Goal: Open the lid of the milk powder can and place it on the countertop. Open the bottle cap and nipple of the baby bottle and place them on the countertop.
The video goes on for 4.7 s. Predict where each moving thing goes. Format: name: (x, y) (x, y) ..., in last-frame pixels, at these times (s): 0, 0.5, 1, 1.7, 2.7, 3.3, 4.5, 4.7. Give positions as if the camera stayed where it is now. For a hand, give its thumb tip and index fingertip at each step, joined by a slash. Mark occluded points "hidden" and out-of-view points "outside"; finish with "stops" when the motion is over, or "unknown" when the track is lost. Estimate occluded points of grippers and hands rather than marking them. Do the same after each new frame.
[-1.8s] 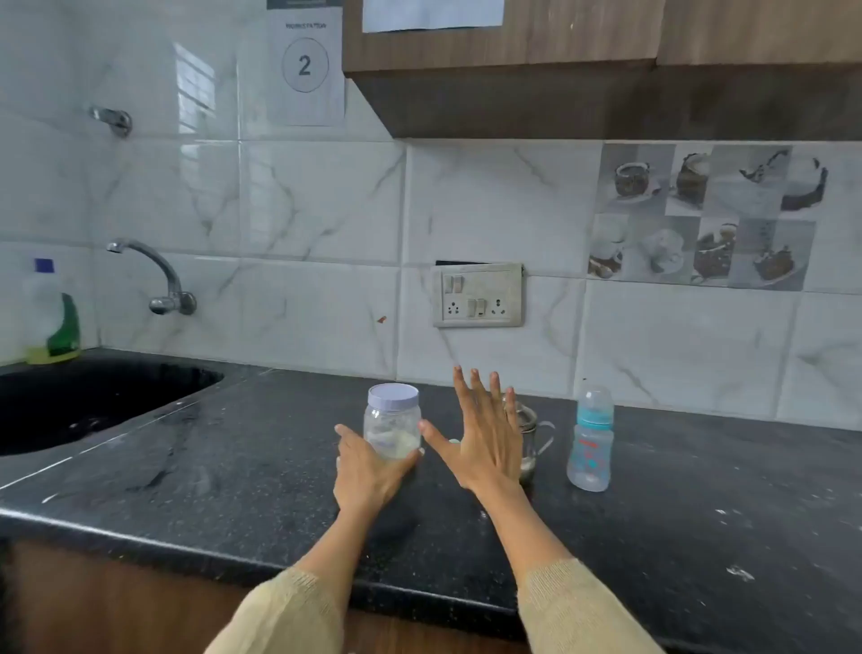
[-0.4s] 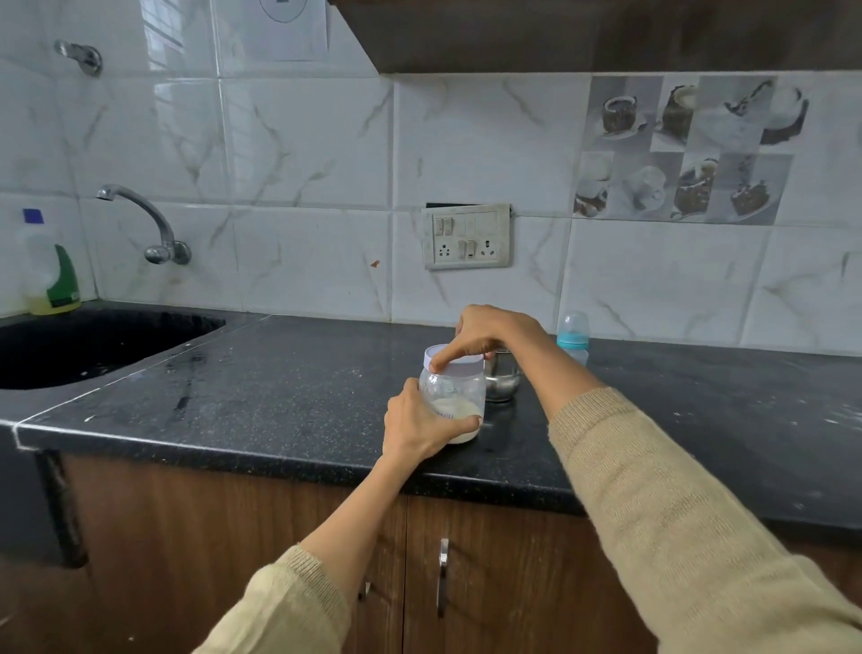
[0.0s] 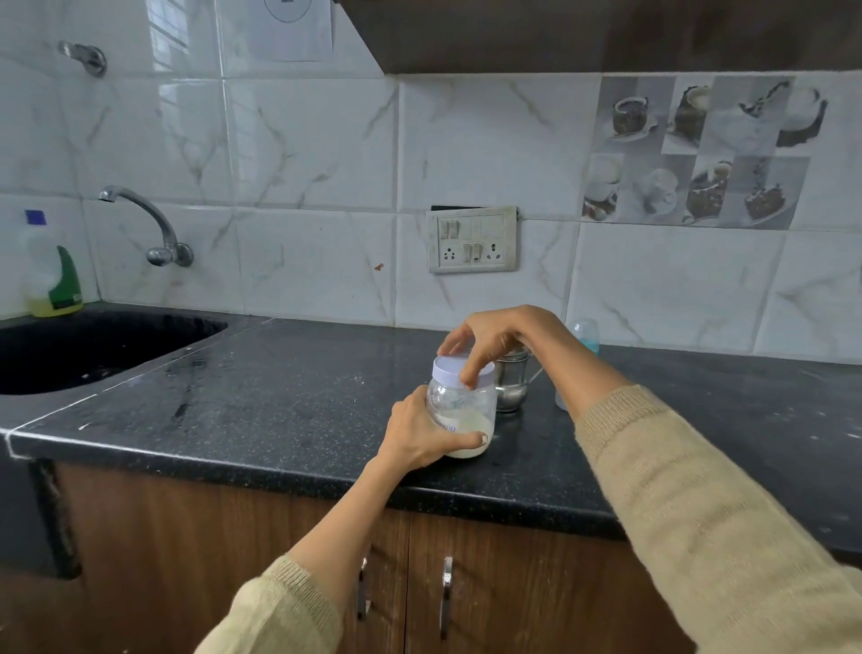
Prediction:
clear milk powder jar: (462, 413) (461, 411) (462, 411) (462, 413) (399, 368) (395, 360) stops
lavender jar lid: (463, 368) (468, 369) (467, 368) (462, 366) (427, 393) (380, 428) stops
printed baby bottle: (566, 394) (566, 394) (566, 394) (566, 394) (566, 394) (566, 394) (585, 374) (583, 373)
left hand: (486, 434)/(445, 405) (485, 435)/(443, 403) (482, 437)/(442, 405) (483, 438)/(441, 406) (424, 392)/(385, 382) (410, 385)/(376, 370) (606, 391)/(570, 365) (600, 385)/(559, 367)
right hand: (467, 386)/(442, 360) (440, 380)/(459, 362) (427, 381)/(462, 358) (448, 384)/(432, 361) (419, 423)/(433, 369) (377, 453)/(398, 417) (582, 406)/(610, 370) (582, 400)/(608, 371)

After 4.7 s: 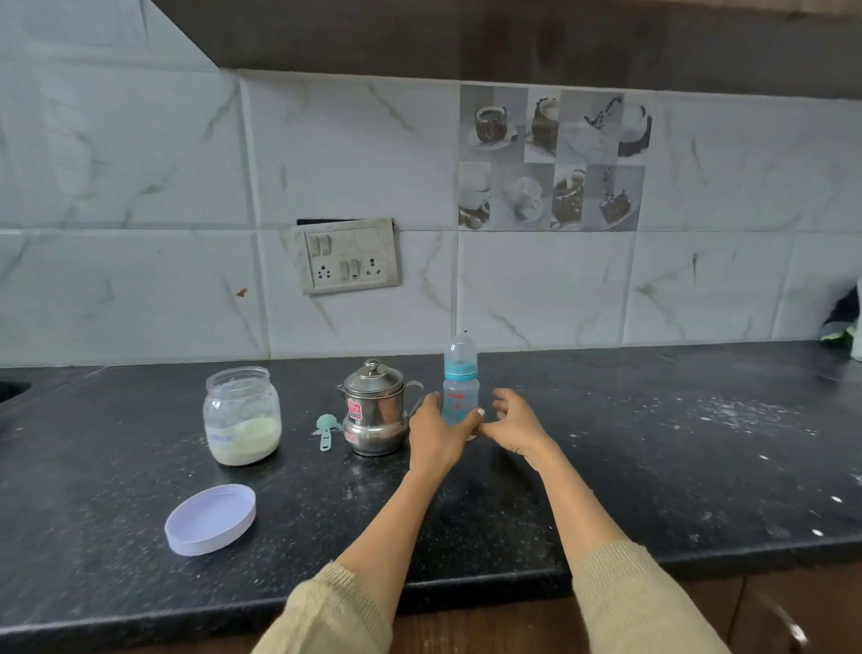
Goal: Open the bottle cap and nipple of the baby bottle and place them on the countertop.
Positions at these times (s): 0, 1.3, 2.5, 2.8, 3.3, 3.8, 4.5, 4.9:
printed baby bottle: (461, 401) (357, 459) (356, 464) stops
clear bottle cap: (461, 351) (355, 387) (362, 354) (432, 389) (441, 451) stops
bottle nipple with teal ring: (461, 368) (361, 407) (360, 406) (358, 405) (358, 407) (358, 405) (351, 412) (347, 396)
left hand: (481, 410)/(441, 393) (374, 460)/(348, 453) (372, 463)/(341, 441) stops
right hand: (466, 428)/(492, 389) (364, 478)/(372, 449) (323, 368)/(354, 323) (409, 395)/(423, 367) (426, 453)/(455, 442) (356, 346)/(386, 326) (335, 442)/(328, 424) (352, 424)/(317, 411)

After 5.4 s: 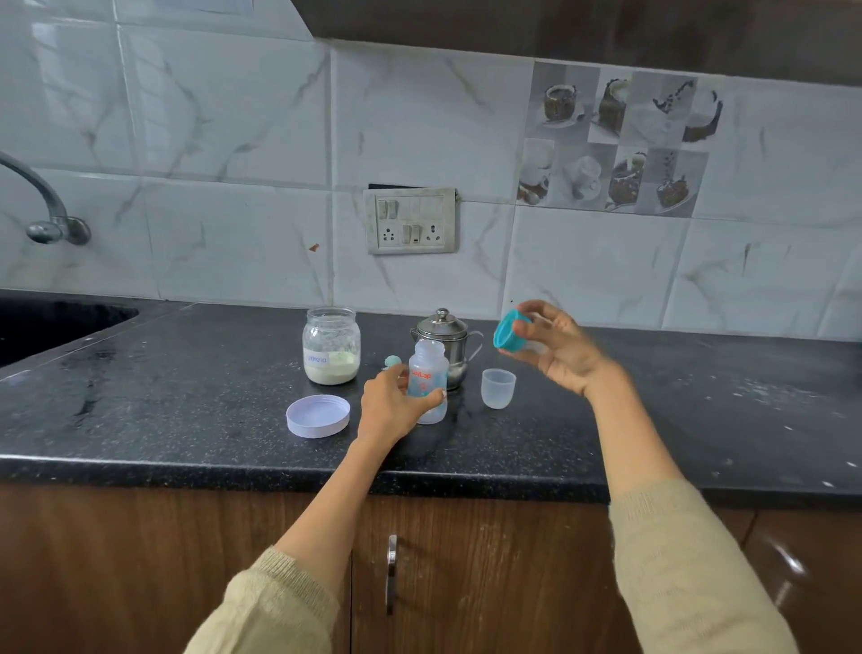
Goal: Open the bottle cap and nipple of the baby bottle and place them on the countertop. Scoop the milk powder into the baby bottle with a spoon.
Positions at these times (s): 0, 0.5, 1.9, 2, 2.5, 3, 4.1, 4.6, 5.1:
clear milk powder jar: (331, 347) (331, 347) (331, 347) (331, 347) (331, 342) (332, 343) (347, 340) (353, 332) (354, 333)
bottle nipple with teal ring: (513, 332) (507, 412) stops
mint green measuring spoon: (392, 361) (392, 361) (392, 361) (392, 361) hidden hidden (354, 329) (356, 337) (363, 314)
left hand: (442, 392)/(416, 374) (443, 392)/(418, 377) (354, 333)/(290, 309) (353, 338)/(283, 314) (358, 357)/(314, 347) (361, 354)/(317, 343) (372, 366)/(339, 324) (377, 358)/(341, 319) (379, 359)/(334, 324)
right hand: (518, 332)/(510, 313) (496, 420)/(494, 398) (370, 316)/(364, 299) (381, 324)/(372, 310) (389, 379)/(387, 369) (388, 352)/(383, 346) (374, 312)/(366, 309) (373, 319)/(365, 318) (392, 307)/(394, 303)

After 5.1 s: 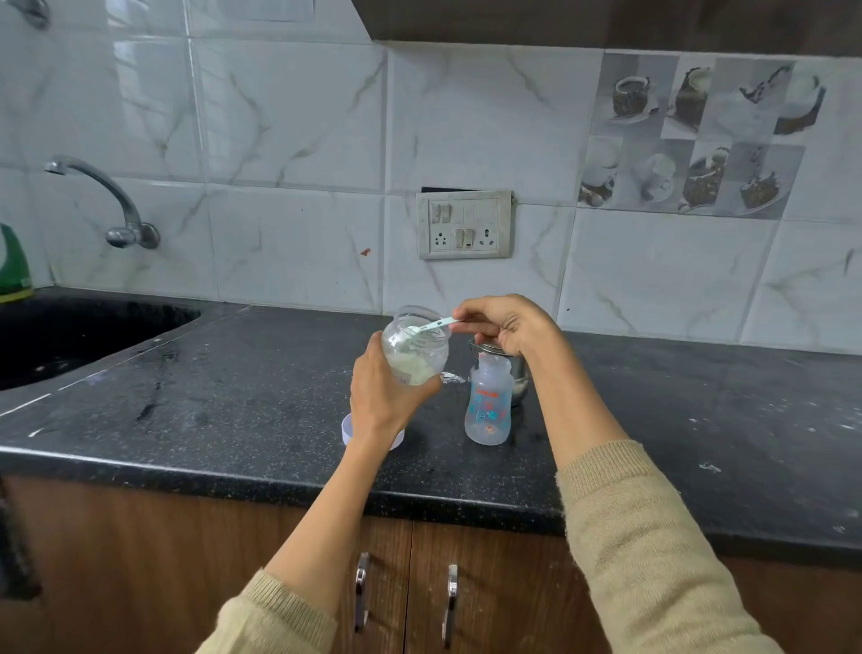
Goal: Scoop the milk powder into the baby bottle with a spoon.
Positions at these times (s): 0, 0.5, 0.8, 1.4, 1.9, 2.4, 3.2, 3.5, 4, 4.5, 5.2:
clear milk powder jar: (415, 347) (414, 341) (397, 344) (396, 354) stops
mint green measuring spoon: (427, 328) (442, 308) (469, 299) (514, 333) (518, 347) (516, 356) (513, 361) (513, 357) (513, 361) (494, 308) (445, 360)
left hand: (440, 374)/(394, 336) (443, 361)/(393, 337) (429, 352)/(374, 342) (427, 362)/(353, 342) (535, 410)/(483, 387) (512, 409)/(485, 396) (511, 407)/(486, 393) (511, 409)/(486, 397) (511, 408)/(486, 395) (512, 409)/(485, 400) (506, 413)/(488, 400)
right hand: (455, 319)/(458, 315) (476, 311)/(483, 306) (505, 304)/(510, 300) (549, 336)/(552, 331) (555, 350)/(558, 345) (548, 359)/(551, 351) (551, 361)/(542, 352) (546, 355)/(543, 345) (551, 368)/(550, 364) (533, 305)/(534, 304) (456, 334)/(453, 339)

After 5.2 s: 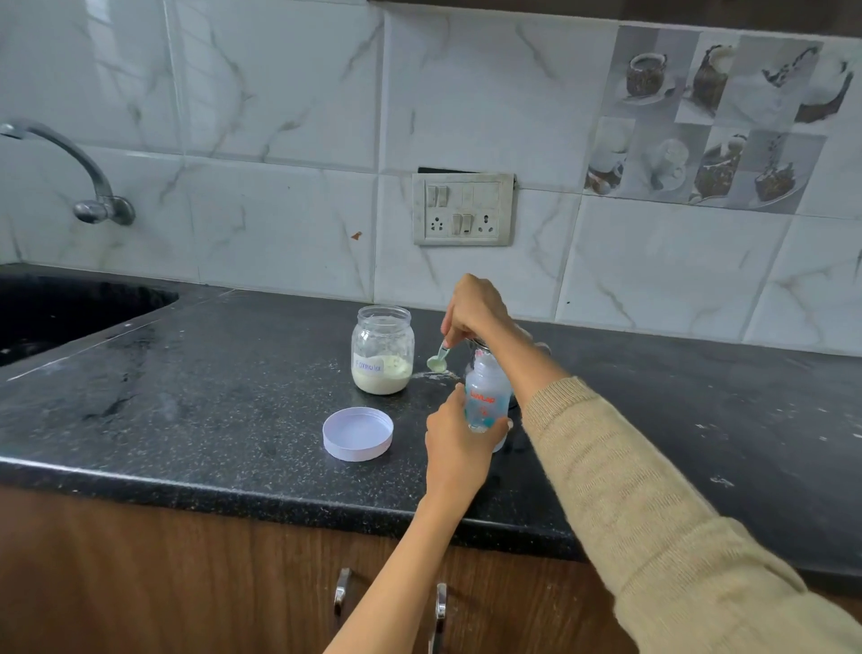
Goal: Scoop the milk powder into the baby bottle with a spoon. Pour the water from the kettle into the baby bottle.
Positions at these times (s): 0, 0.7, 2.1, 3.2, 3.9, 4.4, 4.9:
printed baby bottle: (486, 401) (476, 415) (483, 403) stops
mint green measuring spoon: (439, 357) hidden (439, 381) stops
small steel kettle: (519, 338) (519, 338) (503, 361) (514, 370) (515, 370) (543, 337) (548, 360)
left hand: (504, 418)/(485, 402) (485, 419)/(478, 397) (507, 417)/(484, 393) stops
right hand: (451, 328)/(448, 334) (436, 394)/(436, 386) (532, 343)/(528, 350) (532, 329)/(527, 342) (533, 336)/(526, 343) (565, 291)/(561, 301) (556, 302)/(557, 313)

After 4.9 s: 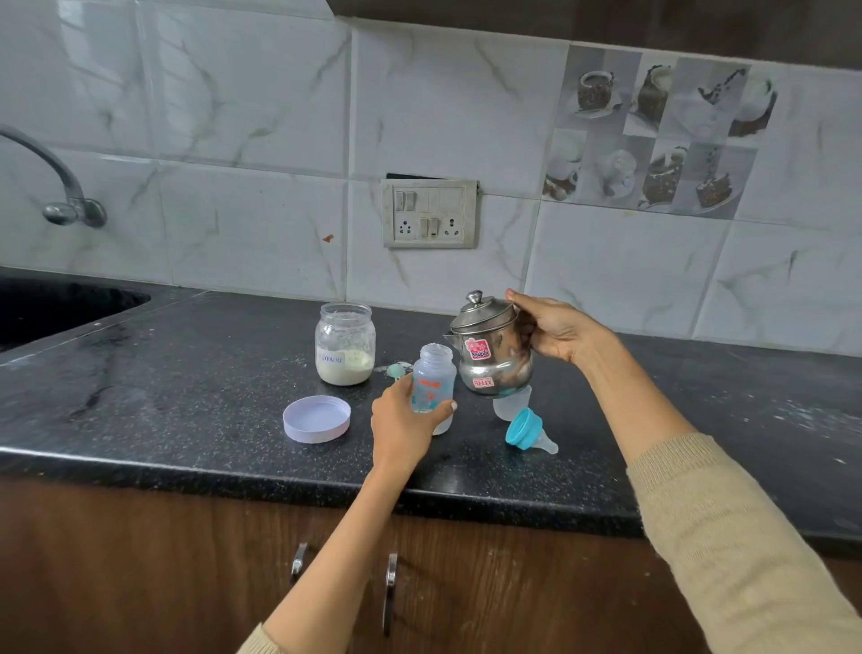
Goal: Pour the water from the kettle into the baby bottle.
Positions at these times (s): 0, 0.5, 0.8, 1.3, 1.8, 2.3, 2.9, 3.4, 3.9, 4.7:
right hand: (500, 296)/(500, 306) (497, 296)/(495, 304) (494, 292)/(499, 299) (486, 284)/(506, 290) stops

